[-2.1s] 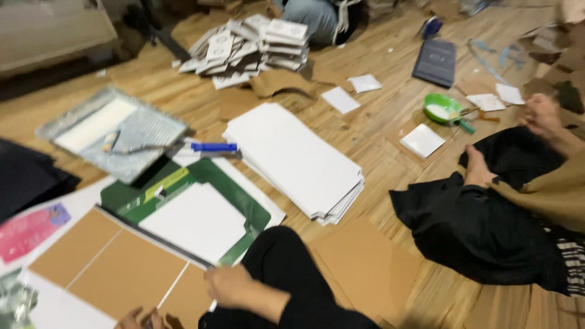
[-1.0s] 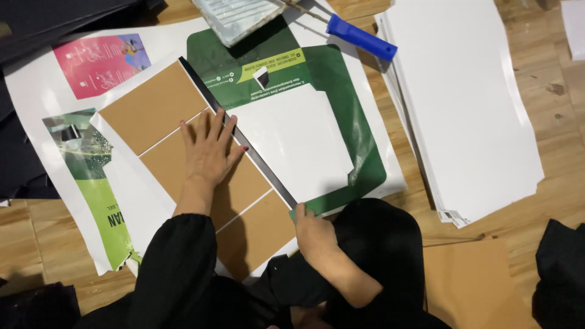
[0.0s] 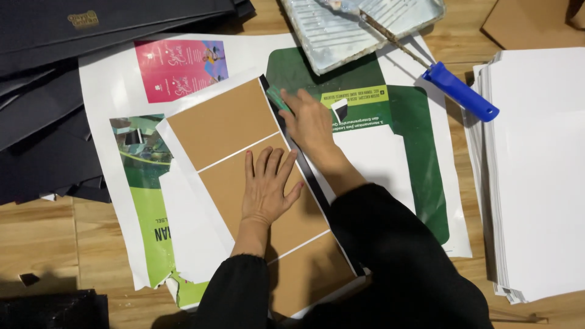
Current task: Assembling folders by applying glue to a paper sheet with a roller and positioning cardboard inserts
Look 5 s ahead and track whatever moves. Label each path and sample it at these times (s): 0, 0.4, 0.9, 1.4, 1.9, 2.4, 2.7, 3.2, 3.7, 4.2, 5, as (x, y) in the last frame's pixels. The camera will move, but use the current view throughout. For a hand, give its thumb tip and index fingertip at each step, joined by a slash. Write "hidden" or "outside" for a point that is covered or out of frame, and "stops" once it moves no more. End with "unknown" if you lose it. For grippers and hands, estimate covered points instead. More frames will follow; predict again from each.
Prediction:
small flat green creasing tool: (277, 99) (270, 90) (266, 87) (266, 108) (286, 112) (275, 86) (272, 93) (270, 77) (281, 116) (312, 182) (407, 211)
left hand: (301, 182)/(296, 153) (301, 183)/(295, 154) (301, 185)/(296, 153) (302, 186)/(294, 155) (302, 185)/(293, 155) (302, 185)/(292, 157) (302, 186)/(292, 157) (304, 184)/(293, 156) (304, 184)/(287, 146) (319, 210)/(289, 145) (303, 239)/(328, 201)
right hand: (281, 115)/(281, 95) (274, 105)/(275, 86) (273, 103)/(272, 83) (273, 122)/(271, 107) (288, 123)/(288, 107) (277, 99)/(277, 81) (277, 107)/(277, 91) (275, 90)/(273, 73) (286, 125)/(287, 114) (318, 193)/(322, 183) (405, 217)/(431, 197)

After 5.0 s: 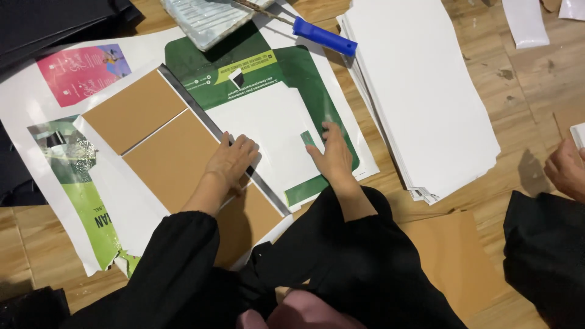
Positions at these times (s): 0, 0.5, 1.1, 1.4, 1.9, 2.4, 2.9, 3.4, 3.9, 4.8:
black folder cover with three brown cardboard panels: (187, 169) (151, 171) (126, 112) (175, 145) (184, 146) (186, 141) (182, 144) (178, 148) stops
small flat green creasing tool: (309, 143) (309, 148) (309, 148) (309, 148) (309, 148) (309, 148) (309, 148) (266, 140) (262, 191) (261, 191)
left hand: (237, 196)/(251, 157) (190, 199)/(189, 188) (26, 102)/(33, 108) (134, 157)/(80, 134) (211, 166)/(244, 130) (211, 157)/(235, 129) (211, 171)/(229, 136) (203, 157)/(223, 138) (199, 155)/(220, 138) (199, 154)/(217, 136)
right hand: (309, 148)/(325, 126) (317, 142)/(326, 129) (319, 137)/(272, 150) (263, 181)/(269, 162) (270, 198)/(277, 171) (267, 193)/(266, 160) (268, 198)/(255, 169) (270, 147)/(272, 138) (270, 195)/(274, 189) (268, 190)/(271, 185)

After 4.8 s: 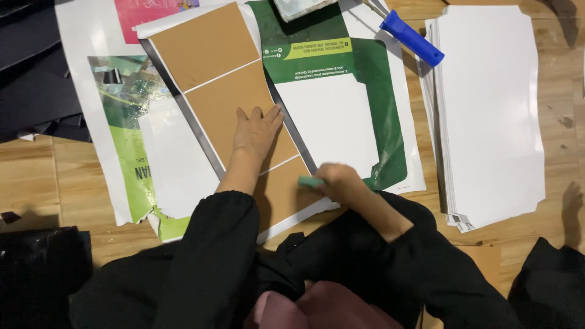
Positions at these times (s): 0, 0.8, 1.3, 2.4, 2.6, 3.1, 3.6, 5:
black folder cover with three brown cardboard panels: (239, 119) (240, 125) (243, 137) (245, 134) (240, 138) stops
small flat green creasing tool: (311, 183) (336, 154) (301, 157) (307, 154) (304, 155) (279, 93) (277, 149) (279, 147)
left hand: (258, 130)/(279, 116) (266, 170)/(292, 124) (253, 127)/(283, 95) (237, 98)/(278, 78) (227, 110)/(267, 85) (236, 114)/(256, 82) (247, 115)/(259, 82) (241, 134)/(258, 80)
right hand: (316, 183)/(320, 178) (333, 168)/(340, 161) (301, 169)/(305, 158) (305, 170)/(308, 158) (302, 169)/(307, 158) (283, 108)/(283, 95) (282, 156)/(286, 144) (292, 154)/(288, 145)

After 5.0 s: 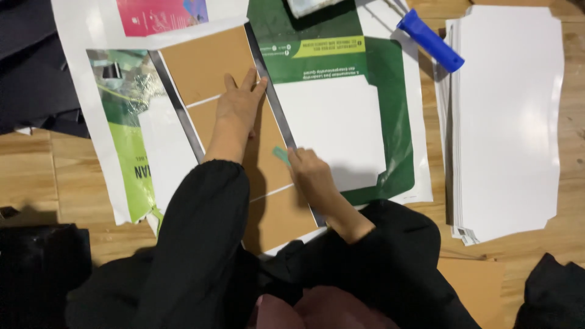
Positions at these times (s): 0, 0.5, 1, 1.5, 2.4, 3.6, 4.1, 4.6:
small flat green creasing tool: (282, 156) (284, 153) (281, 168) outside (263, 53) (253, 55) (253, 46) (252, 50)
left hand: (243, 139)/(262, 83) (242, 140)/(263, 84) (243, 119)/(262, 82) (256, 163)/(255, 141) (285, 142)/(280, 110) stops
right hand: (295, 162)/(291, 154) (294, 160)/(293, 150) (288, 171)/(292, 165) outside (264, 66)/(263, 43) (254, 69)/(254, 49) (258, 65)/(256, 44) (260, 67)/(256, 47)

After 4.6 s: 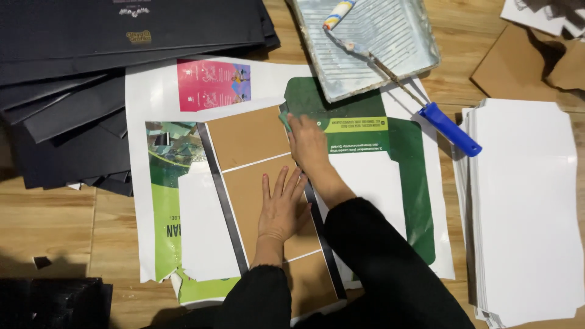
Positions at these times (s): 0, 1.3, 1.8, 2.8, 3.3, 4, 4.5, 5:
black folder cover with three brown cardboard panels: (271, 210) (270, 209) (270, 210) (274, 220) (272, 200) (276, 206) (221, 253) (224, 245)
small flat green creasing tool: (285, 122) (292, 109) (294, 147) (317, 271) (374, 251) (375, 257) stops
left hand: (310, 206)/(306, 176) (309, 206)/(307, 175) (308, 206)/(304, 177) (324, 247)/(304, 187) (242, 228)/(227, 224) (238, 213)/(225, 188) (182, 213)/(195, 189) (250, 247)/(251, 181)
right hand: (290, 136)/(289, 119) (294, 119)/(292, 101) (299, 158)/(296, 144) (322, 279)/(319, 264) (362, 251)/(379, 238) (335, 259)/(342, 242) (419, 252)/(376, 242) (326, 261)/(338, 246)

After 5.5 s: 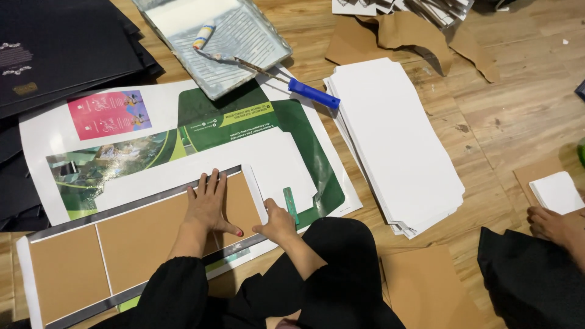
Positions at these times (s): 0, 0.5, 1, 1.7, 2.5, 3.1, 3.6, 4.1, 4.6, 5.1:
left hand: (242, 238)/(224, 176) (243, 250)/(236, 182) (243, 246)/(231, 182) (237, 246)/(226, 183) (244, 248)/(227, 184) (243, 248)/(239, 180) (241, 246)/(245, 181) (240, 246)/(242, 183) (241, 247)/(240, 185) (240, 248)/(239, 187)
right hand: (254, 232)/(264, 210) (255, 233)/(265, 211) (254, 234)/(263, 211) (257, 234)/(262, 216) (257, 236)/(256, 201) (255, 238)/(253, 200) (254, 240)/(253, 200) (252, 243)/(251, 202) (260, 257)/(254, 221) (265, 234)/(273, 236)

